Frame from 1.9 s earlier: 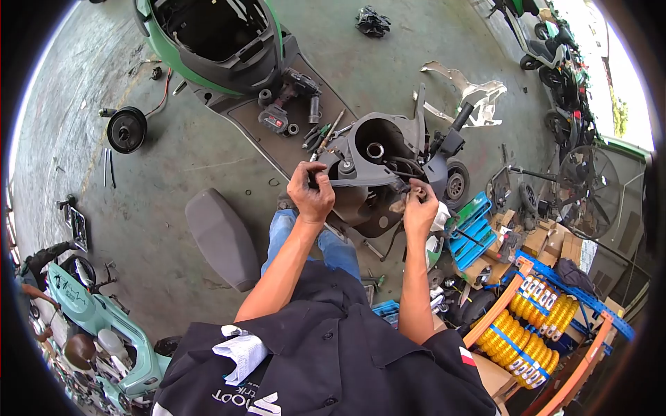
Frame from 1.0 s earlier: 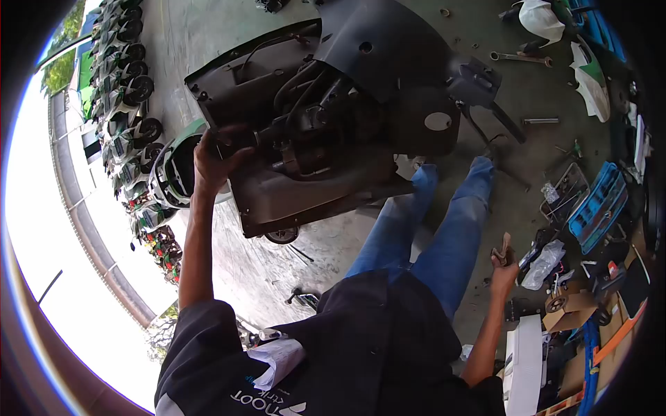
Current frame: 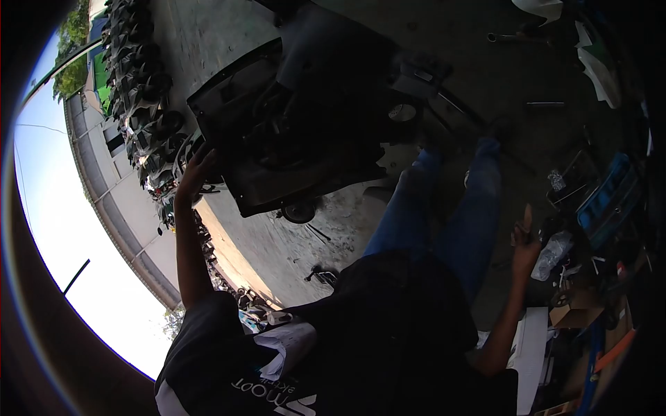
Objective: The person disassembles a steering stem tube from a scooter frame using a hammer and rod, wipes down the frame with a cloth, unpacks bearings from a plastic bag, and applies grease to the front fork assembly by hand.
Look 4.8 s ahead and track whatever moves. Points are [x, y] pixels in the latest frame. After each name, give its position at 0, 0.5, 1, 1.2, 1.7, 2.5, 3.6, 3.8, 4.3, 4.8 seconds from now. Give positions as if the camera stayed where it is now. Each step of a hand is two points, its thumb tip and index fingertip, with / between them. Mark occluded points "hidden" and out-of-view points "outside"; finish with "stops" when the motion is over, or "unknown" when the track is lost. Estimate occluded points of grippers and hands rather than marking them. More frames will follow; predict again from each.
brown cloth rag: [524, 224] [494, 196] [470, 159] [496, 141] [540, 119] [588, 109] [622, 139] [597, 106] [576, 116] [555, 125]
left hand: [217, 154]/[217, 139] [422, 200]/[414, 187] [550, 235]/[548, 221] [594, 259]/[596, 247] [636, 267]/[631, 252] unknown
right hand: [516, 229]/[517, 225] [487, 211]/[497, 192] [553, 242]/[589, 218] [595, 274]/[630, 258] unknown

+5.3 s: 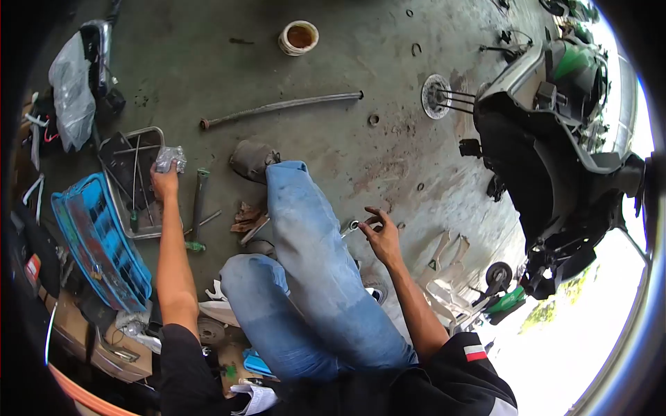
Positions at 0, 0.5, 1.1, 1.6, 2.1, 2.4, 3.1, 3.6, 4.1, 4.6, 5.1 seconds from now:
small clear plastic bag of bearings: [170, 159] [201, 138] [321, 145] [369, 227] [332, 221] [340, 239] [337, 238] [222, 177] [224, 175] [218, 181] [218, 181]
caged ball bearing ring: hidden hidden hidden hidden hidden hidden hidden [380, 270] [374, 265] [352, 247] [349, 226]
left hand: [175, 164]/[155, 166] [202, 145]/[194, 135] [323, 159]/[314, 131] [367, 249]/[367, 211] [352, 261]/[350, 234] [345, 257]/[347, 224] [344, 260]/[354, 232] [238, 197]/[224, 187] [252, 191]/[236, 175] [362, 234]/[365, 231] [371, 223]/[369, 210]
right hand: [362, 227]/[369, 212] [379, 280]/[383, 277] [370, 306]/[373, 307] [381, 281]/[406, 269] [350, 271]/[371, 251] [366, 269]/[370, 258] [348, 267]/[353, 254] [392, 274]/[379, 267] [385, 268]/[375, 259] [409, 329]/[412, 322] [313, 347]/[303, 344]

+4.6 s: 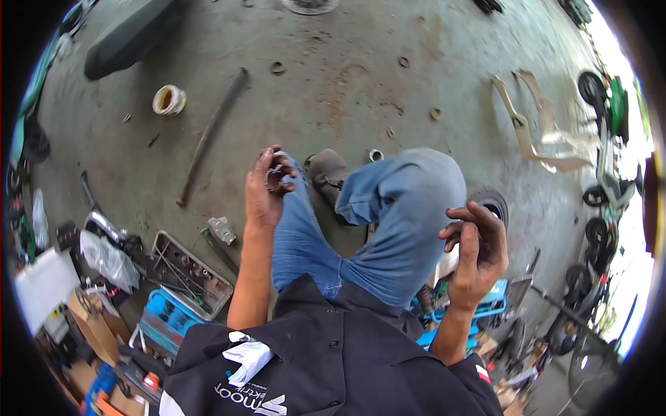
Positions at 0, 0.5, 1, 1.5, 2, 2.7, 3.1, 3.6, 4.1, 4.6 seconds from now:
caged ball bearing ring: [276, 178] [291, 161] [298, 144] [273, 131] hidden hidden [106, 312] [67, 337] [37, 270] hidden
front fork assembly with white fender: [445, 265] [445, 265] [445, 265] [436, 265] [439, 218] [415, 206] [313, 154] [141, 242] [148, 210] [122, 235]
left hand: [262, 155]/[274, 149] [300, 135]/[301, 127] [303, 119]/[309, 111] [281, 104]/[283, 98] [251, 82]/[254, 78] [111, 279]/[110, 270] [95, 301]/[85, 290] [58, 313]/[36, 300] [26, 236]/[22, 231] [39, 271]/[28, 270]
right hand: [465, 226]/[466, 206] [442, 323]/[433, 326] [445, 319]/[432, 319] [468, 356]/[462, 349] [495, 228]/[493, 225] [634, 239]/[614, 186] unknown

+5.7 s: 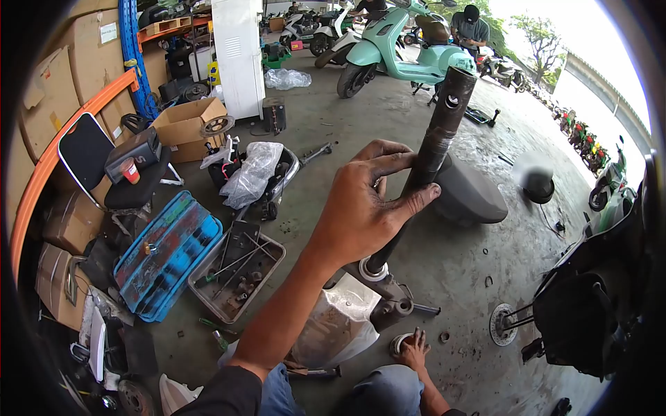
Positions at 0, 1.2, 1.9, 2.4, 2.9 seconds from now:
left hand: [427, 194]/[424, 167] [438, 204]/[421, 170] [432, 200]/[428, 181] unknown
right hand: [390, 357]/[400, 344] [391, 351]/[401, 346] [405, 355]/[412, 348] unknown

